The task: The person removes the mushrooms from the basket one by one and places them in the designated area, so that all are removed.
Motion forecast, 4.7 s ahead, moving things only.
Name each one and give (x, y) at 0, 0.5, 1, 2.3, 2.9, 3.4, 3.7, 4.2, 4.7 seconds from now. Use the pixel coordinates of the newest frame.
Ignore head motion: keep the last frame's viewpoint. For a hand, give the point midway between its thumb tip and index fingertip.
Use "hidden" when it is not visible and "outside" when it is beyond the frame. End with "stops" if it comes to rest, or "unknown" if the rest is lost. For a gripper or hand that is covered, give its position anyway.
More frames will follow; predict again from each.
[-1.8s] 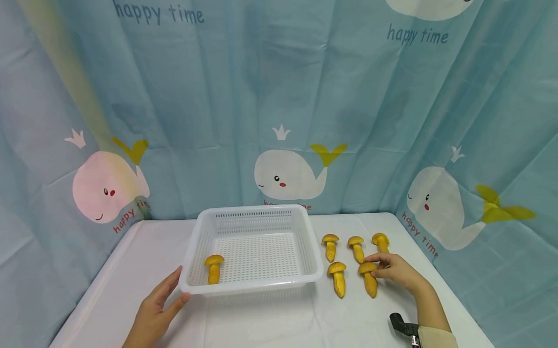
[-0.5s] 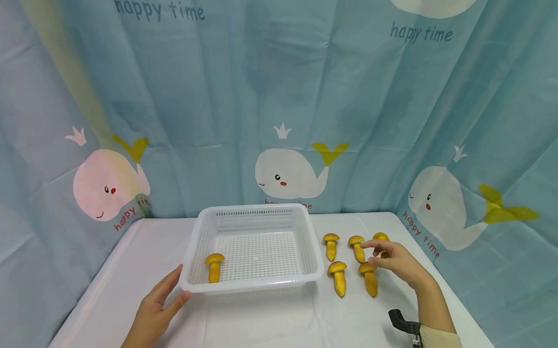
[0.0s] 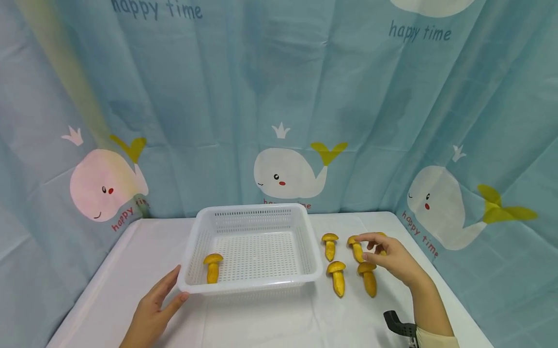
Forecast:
right hand: (354, 250) (338, 246) (312, 243) (237, 246) (206, 249) (196, 250) (199, 253) (203, 258) (205, 262)

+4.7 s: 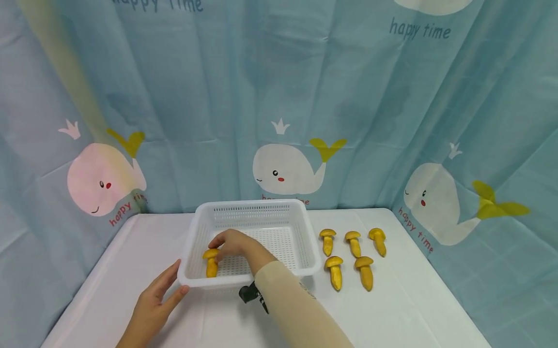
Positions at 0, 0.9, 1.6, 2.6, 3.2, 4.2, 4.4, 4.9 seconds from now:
yellow toy mushroom: (212, 263) (212, 259) (225, 255) (269, 251) (297, 257) (327, 256) (331, 255) (352, 249)
right hand: (204, 258) (202, 254) (218, 247) (263, 242) (292, 248) (324, 247) (328, 244) (348, 239)

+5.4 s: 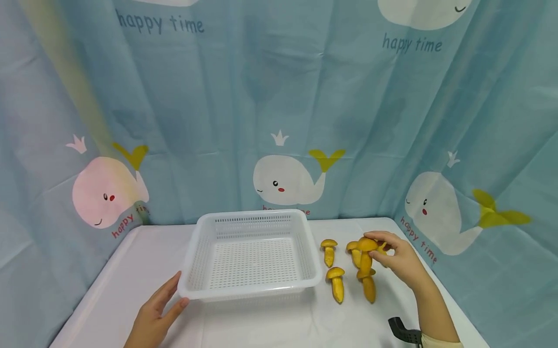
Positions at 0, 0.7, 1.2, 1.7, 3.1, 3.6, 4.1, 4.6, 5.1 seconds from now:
yellow toy mushroom: (366, 255) (383, 258) (390, 264) (393, 271) (393, 283) stops
right hand: (363, 245) (378, 249) (384, 255) (387, 262) (386, 276) (387, 275) (388, 272) (387, 265) (385, 257)

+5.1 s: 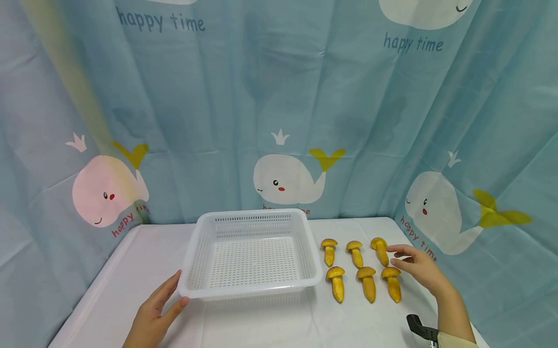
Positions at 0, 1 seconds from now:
right hand: (385, 256) (367, 249)

